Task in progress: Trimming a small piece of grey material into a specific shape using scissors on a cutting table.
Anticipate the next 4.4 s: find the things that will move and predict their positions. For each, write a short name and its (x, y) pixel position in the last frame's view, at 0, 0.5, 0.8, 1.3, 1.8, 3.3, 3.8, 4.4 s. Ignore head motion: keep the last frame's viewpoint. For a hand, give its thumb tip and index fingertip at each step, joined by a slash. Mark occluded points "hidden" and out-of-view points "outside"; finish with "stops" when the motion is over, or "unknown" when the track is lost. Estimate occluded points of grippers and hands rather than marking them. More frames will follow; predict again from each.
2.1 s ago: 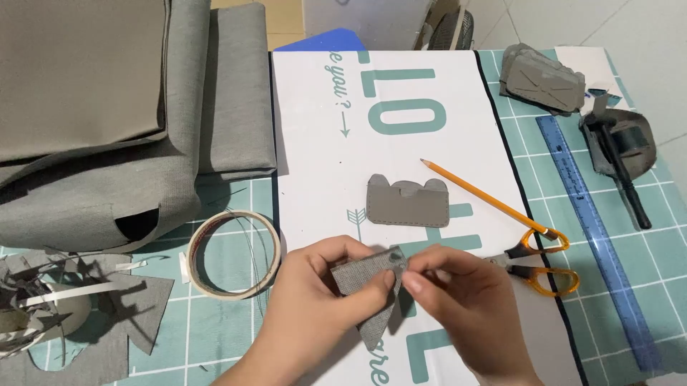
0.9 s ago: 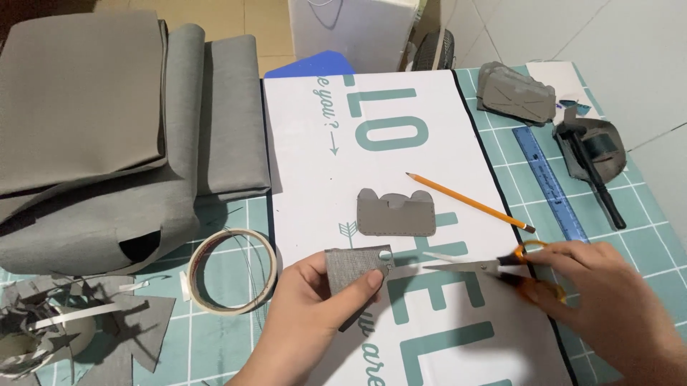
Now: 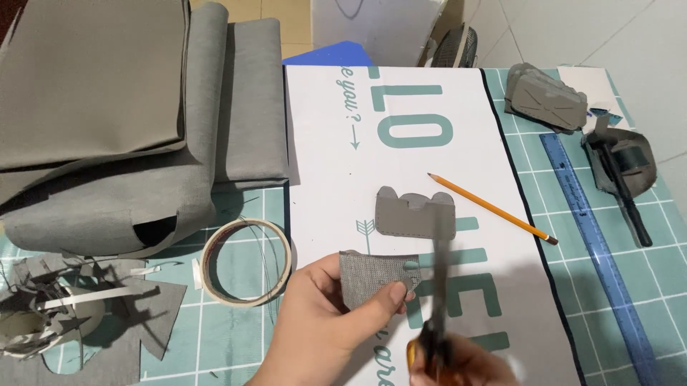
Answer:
orange-handled scissors: (437, 316) (425, 315) (417, 314) (422, 316) (423, 316) (435, 341) (474, 347) (515, 274)
triangular grey fabric piece: (374, 281) (368, 278) (367, 280) (370, 285) (368, 284) (379, 299) (388, 299) (387, 307)
left hand: (401, 288)/(394, 279) (396, 282)/(390, 278) (397, 284)/(389, 282) (400, 290)/(385, 295) (399, 292)/(388, 291) (403, 326)/(404, 324) (410, 328)/(417, 314) (410, 340)/(412, 331)

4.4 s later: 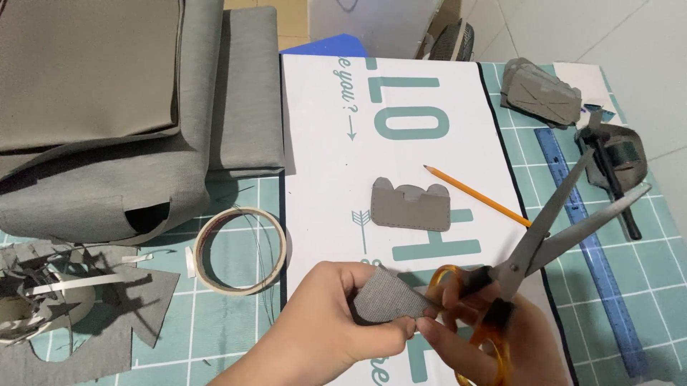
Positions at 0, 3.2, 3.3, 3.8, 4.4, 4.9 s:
orange-handled scissors: (517, 264) (420, 312) (421, 312) (427, 313) stops
triangular grey fabric piece: (389, 298) (390, 240) (389, 240) (398, 240) stops
left hand: (413, 329)/(415, 320) (397, 275)/(378, 290) (397, 275)/(378, 292) (401, 278)/(382, 297) stops
right hand: (421, 323)/(458, 313) (401, 375)/(400, 364) unknown

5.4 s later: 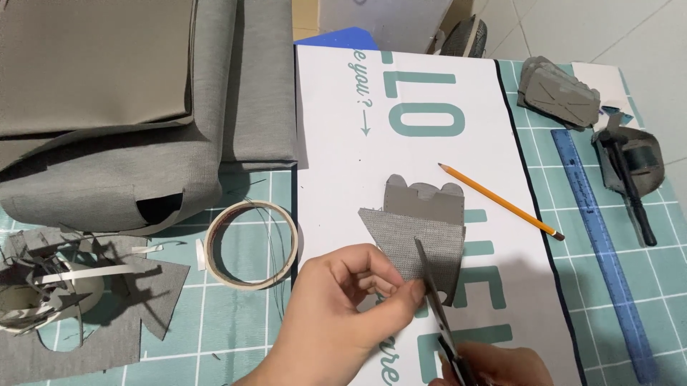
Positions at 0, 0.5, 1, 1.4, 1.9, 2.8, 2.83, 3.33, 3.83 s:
orange-handled scissors: (442, 324) (451, 337) (493, 310) (549, 275) (542, 266) (555, 286) (556, 286) (569, 291) (567, 341)
triangular grey fabric piece: (422, 249) (431, 260) (433, 265) (436, 272) (435, 272) (444, 249) (444, 249) (447, 247) (449, 252)
left hand: (419, 287)/(403, 298) (424, 302)/(404, 309) (425, 296)/(406, 309) (432, 309)/(413, 316) (433, 311)/(419, 321) (426, 290)/(419, 288) (425, 288)/(419, 287) (430, 287)/(425, 289) (428, 288)/(424, 295)
right hand: (425, 380)/(438, 378) outside/(463, 380) unknown

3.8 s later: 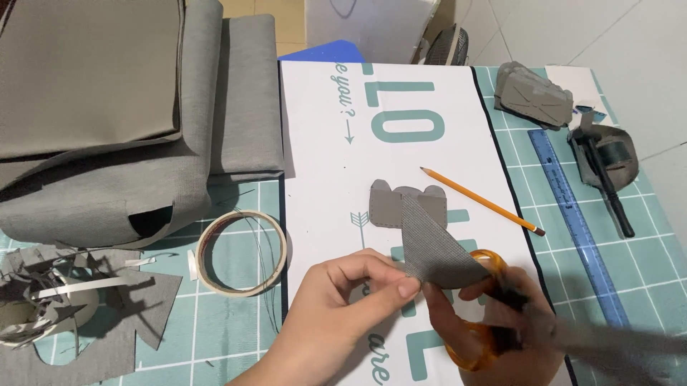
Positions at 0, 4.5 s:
orange-handled scissors: (550, 330) (498, 304)
triangular grey fabric piece: (435, 251) (375, 252)
left hand: (415, 285)/(412, 293) (430, 315)/(422, 323)
right hand: (456, 291)/(490, 271) outside/(420, 366)

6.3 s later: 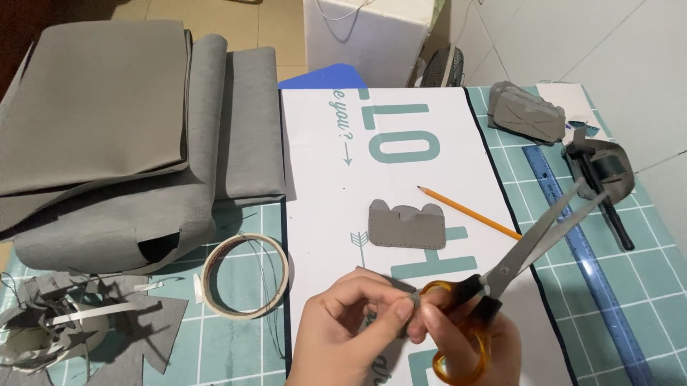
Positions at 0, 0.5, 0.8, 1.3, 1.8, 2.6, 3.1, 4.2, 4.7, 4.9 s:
orange-handled scissors: (498, 279) (513, 275) (508, 276) (511, 291) (417, 333) (420, 332) (423, 328) hidden (449, 363) (451, 355)
tiny rounded grey fabric piece: (414, 299) (426, 300) (418, 295) (417, 294) (401, 287) (400, 291) (402, 291) (410, 324) (407, 333) (408, 330)
left hand: (415, 303)/(412, 311) (422, 311)/(424, 308) (419, 311)/(416, 303) (409, 302)/(410, 303) (394, 291)/(395, 301) (397, 295)/(394, 307) (397, 294)/(396, 304) (410, 325)/(396, 336) (406, 334)/(397, 344) (409, 332)/(397, 343)
right hand: (426, 310)/(426, 315) (434, 304)/(443, 318) (431, 303)/(436, 301) (398, 322)/(416, 309) (405, 359)/(395, 382) (413, 348)/(401, 375) (403, 381)/(410, 383) unknown

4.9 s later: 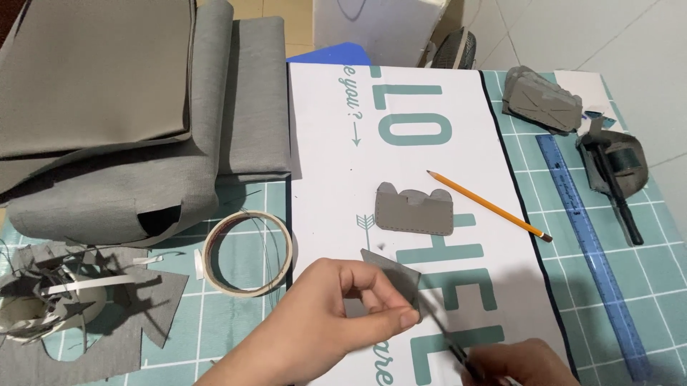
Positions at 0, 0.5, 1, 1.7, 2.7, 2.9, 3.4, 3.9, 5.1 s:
orange-handled scissors: (451, 341) (501, 295) (527, 296) (497, 287) (436, 309) (438, 312) (445, 324) (473, 313) (515, 279)
tiny rounded grey fabric piece: (416, 313) (425, 312) (432, 292) (415, 278) (418, 279) (419, 279) (419, 288) (422, 294) (374, 349)
left hand: (417, 315)/(404, 326) (425, 314)/(414, 325) (428, 300)/(426, 302) (412, 277)/(412, 285) (411, 281)/(410, 285) (411, 282)/(412, 287) (414, 291)/(414, 294) (420, 294)/(419, 299) (391, 341)/(382, 354)
right hand: (461, 385)/(459, 378) (417, 328)/(418, 326) (433, 304)/(440, 307) (417, 309)/(418, 311) (419, 361)/(426, 371) (419, 364)/(425, 359) (432, 375)/outside (455, 362)/(467, 370) (528, 324)/(557, 294)

